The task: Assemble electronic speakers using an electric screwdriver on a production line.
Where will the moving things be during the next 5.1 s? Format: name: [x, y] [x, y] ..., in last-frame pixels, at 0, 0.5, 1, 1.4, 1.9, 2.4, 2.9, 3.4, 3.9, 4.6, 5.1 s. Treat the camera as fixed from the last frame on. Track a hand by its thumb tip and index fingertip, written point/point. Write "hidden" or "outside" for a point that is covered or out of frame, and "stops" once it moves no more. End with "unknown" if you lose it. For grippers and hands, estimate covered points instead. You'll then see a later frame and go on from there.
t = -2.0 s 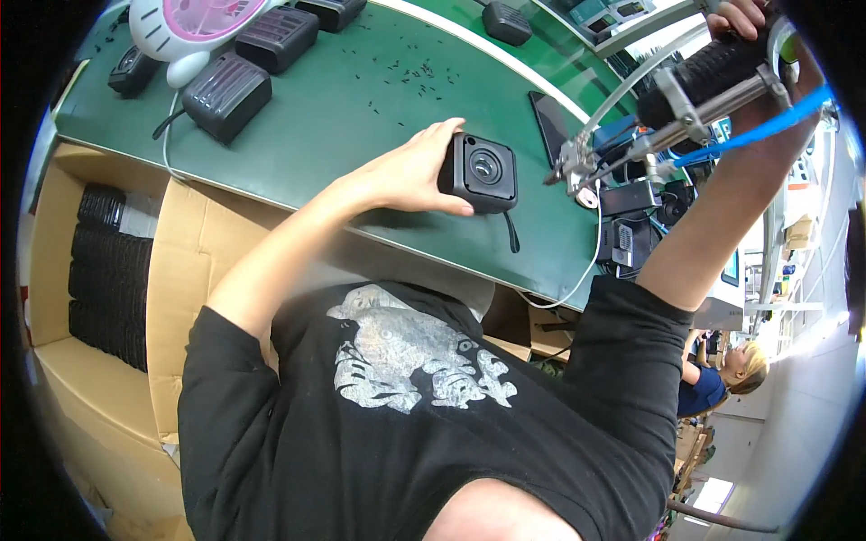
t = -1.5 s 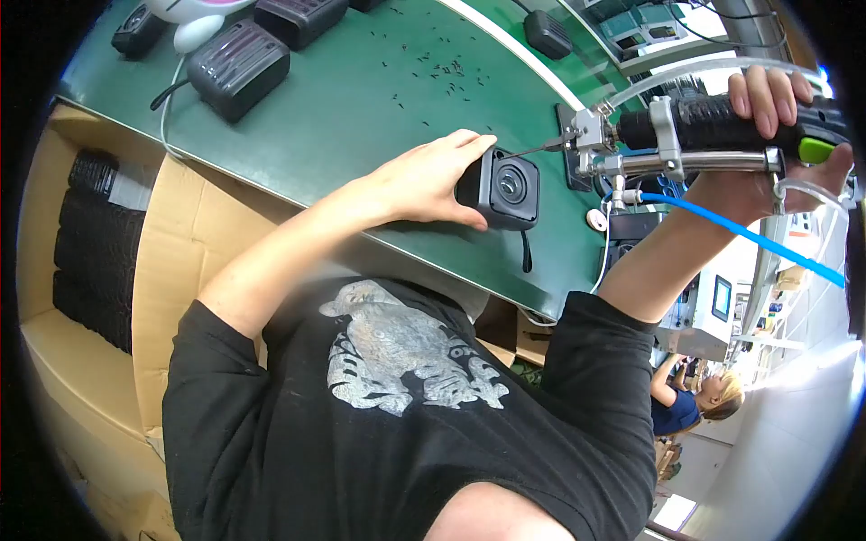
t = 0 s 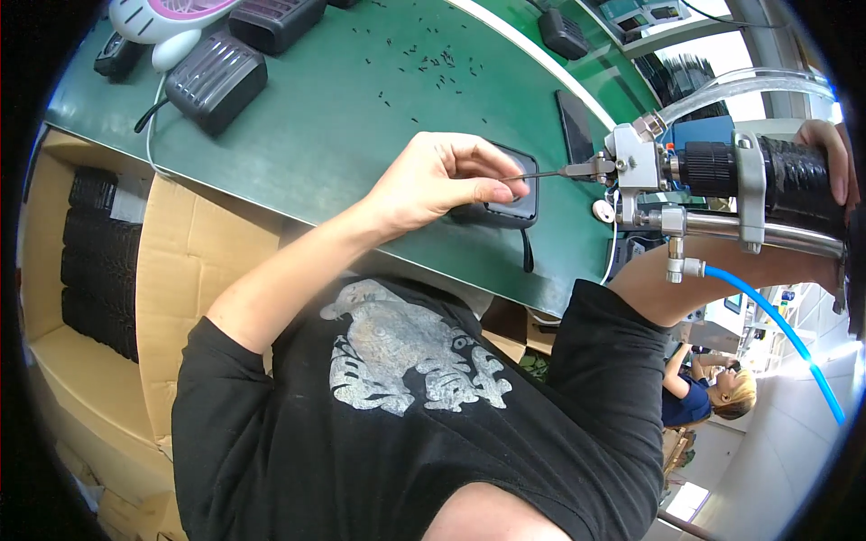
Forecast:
black and green electric screwdriver: hidden hidden [720, 146] [698, 113] [655, 105] [734, 184] [700, 185] [737, 164] [757, 109] hidden hidden
small black speaker with strap: [501, 187] [501, 187] [501, 187] [500, 185] [503, 184] [505, 177] [504, 179] [500, 184] [553, 55] [595, 35] [595, 35]
left hand: [505, 194]/[517, 174] [491, 193]/[497, 179] [498, 205]/[505, 126] [493, 221]/[485, 131] [495, 221]/[487, 132] [490, 214]/[493, 126] [490, 215]/[493, 129] [468, 214]/[472, 138] [511, 83]/[555, 28] [561, 55]/[607, 75] [599, 80]/[625, 93]

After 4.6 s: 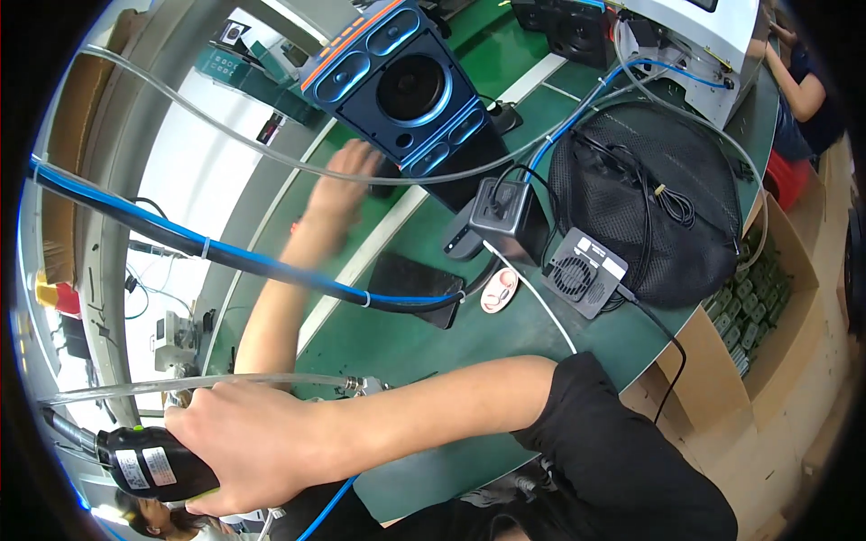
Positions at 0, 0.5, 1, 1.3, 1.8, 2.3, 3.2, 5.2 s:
black and green electric screwdriver: [169, 457] [164, 467] [187, 405] [213, 419] [239, 474] [265, 474] [315, 525] outside
small black speaker with strap: hidden hidden [332, 405] [414, 443] [409, 461] [426, 439] [421, 439] [400, 464]
left hand: [357, 216]/[375, 157] [381, 168]/[394, 132] [357, 433]/[296, 385] [446, 462]/[381, 432] [449, 474]/[365, 442] [459, 450]/[391, 424] [455, 442]/[393, 421] [447, 458]/[379, 414]
right hand: [209, 497]/[209, 437] [211, 511]/[203, 441] [209, 469]/[205, 420] [162, 422]/[193, 395] unknown

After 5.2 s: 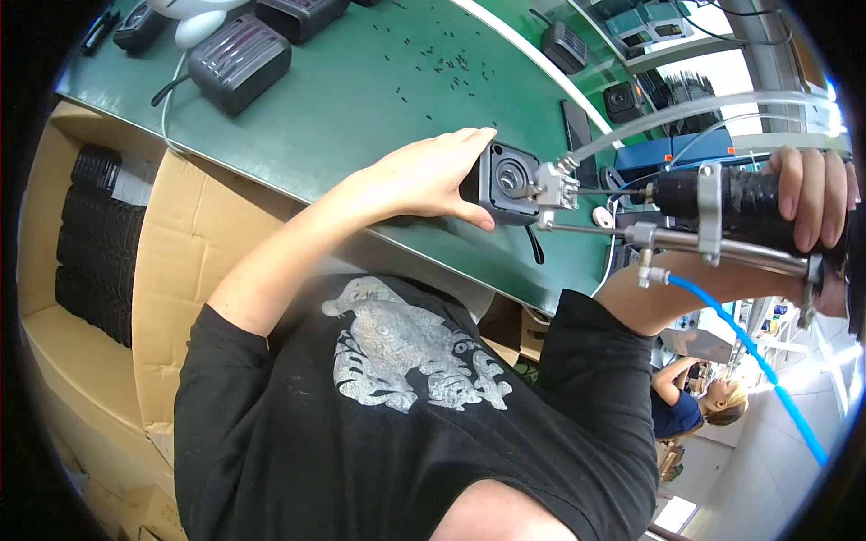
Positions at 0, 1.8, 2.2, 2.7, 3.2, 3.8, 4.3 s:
black and green electric screwdriver: [724, 196] [747, 67] [779, 79] [788, 100] [757, 147] [724, 130] [704, 124]
small black speaker with strap: [503, 183] [548, 14] [584, 38] stops
small black speaker with strap: [564, 46] [564, 46] [564, 71] [568, 72] [476, 189] [482, 192] [483, 199]
left hand: [483, 226]/[487, 130] [519, 20]/outside [554, 58]/[586, 80] [568, 72]/[588, 84] [461, 235]/[468, 134] [488, 237]/[499, 129] [458, 234]/[477, 150]

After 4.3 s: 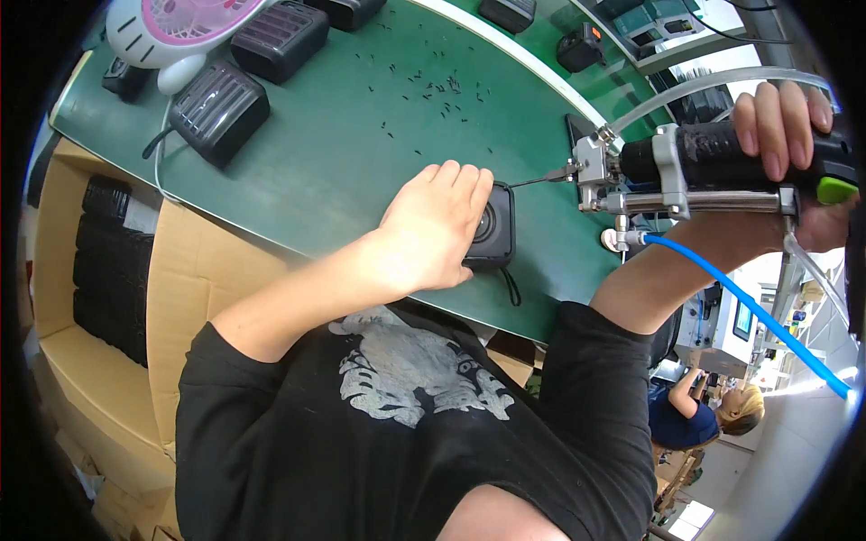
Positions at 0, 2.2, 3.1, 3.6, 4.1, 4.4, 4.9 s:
black and green electric screwdriver: [710, 156] [741, 210] [703, 171] [714, 177] [706, 189] [734, 272] [698, 258]
small black speaker with strap: [487, 226] [504, 210] [513, 220] [518, 226] [514, 220] stops
left hand: [463, 260]/[480, 176] [494, 256]/[482, 153] [499, 265]/[488, 168] [505, 272]/[495, 176] [500, 266]/[491, 169] stops

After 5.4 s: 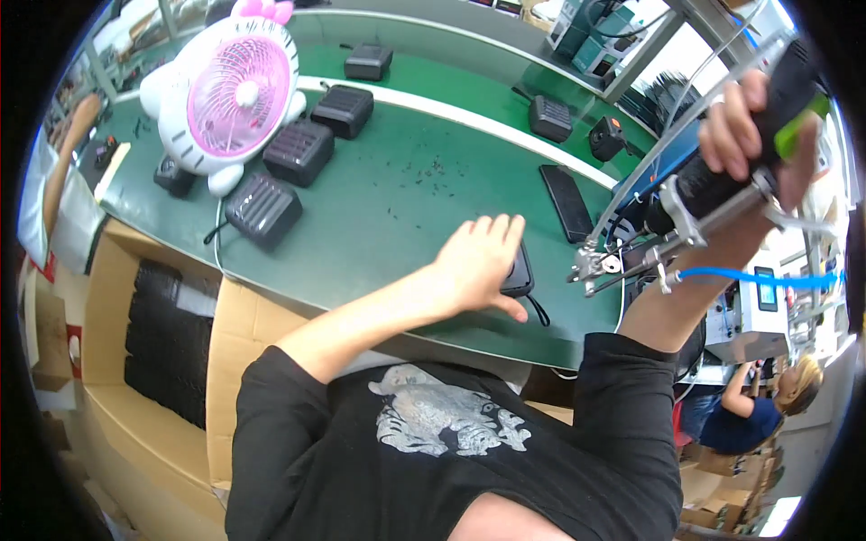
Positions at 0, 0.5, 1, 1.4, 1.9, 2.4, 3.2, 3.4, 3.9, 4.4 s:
black and green electric screwdriver: [724, 162] [618, 67] [629, 23] [652, 24] [642, 48] [659, 119] [565, 130] [553, 134] [660, 205] [596, 234]
small black speaker with strap: [511, 270] [523, 173] [527, 100] stops
small black speaker with strap: [549, 118] [549, 118] [549, 118] [547, 125] [527, 129] [437, 275] [461, 276] stops
left hand: [511, 313]/[511, 221] [483, 107]/[475, 59] [480, 77]/[500, 34] [537, 136]/[561, 147] [508, 154]/[525, 92] [433, 318]/[406, 236] [451, 315]/[445, 239] [449, 313]/[443, 239] stops
right hand: [811, 131]/[745, 96] [614, 94]/[592, 79] [624, 83]/[592, 77] [638, 95]/[605, 79] [641, 103]/[612, 92] [697, 88]/[643, 79] [680, 49]/[577, 51] [642, 56]/[568, 68] unknown

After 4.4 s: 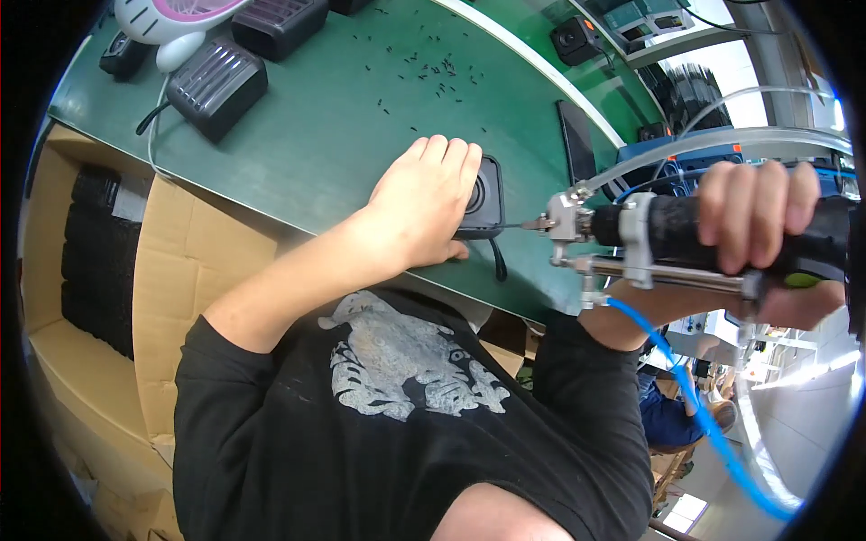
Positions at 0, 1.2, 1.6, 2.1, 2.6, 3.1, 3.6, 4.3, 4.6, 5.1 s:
black and green electric screwdriver: [697, 233] [662, 122] [700, 155] [712, 231] [689, 184] [767, 137] [739, 46] [784, 57] [773, 48] [749, 128]
small black speaker with strap: [476, 197] [484, 199] [485, 197] [485, 201] [474, 195] [496, 178] [591, 57] [603, 69] stops
small black speaker with strap: [502, 2] [502, 2] [502, 2] [502, 2] [502, 2] [502, 2] [502, 2] [511, 7] [535, 5] [459, 190]
left hand: [455, 233]/[465, 156] [477, 248]/[463, 152] [475, 244]/[465, 148] [472, 245]/[464, 154] [462, 239]/[451, 154] [470, 200]/[513, 123] [576, 70]/[577, 24] [497, 22]/[522, 34] [512, 6]/[563, 9] [443, 234]/[434, 131]
right hand: [820, 339]/[797, 227] [839, 176]/[766, 81] unknown

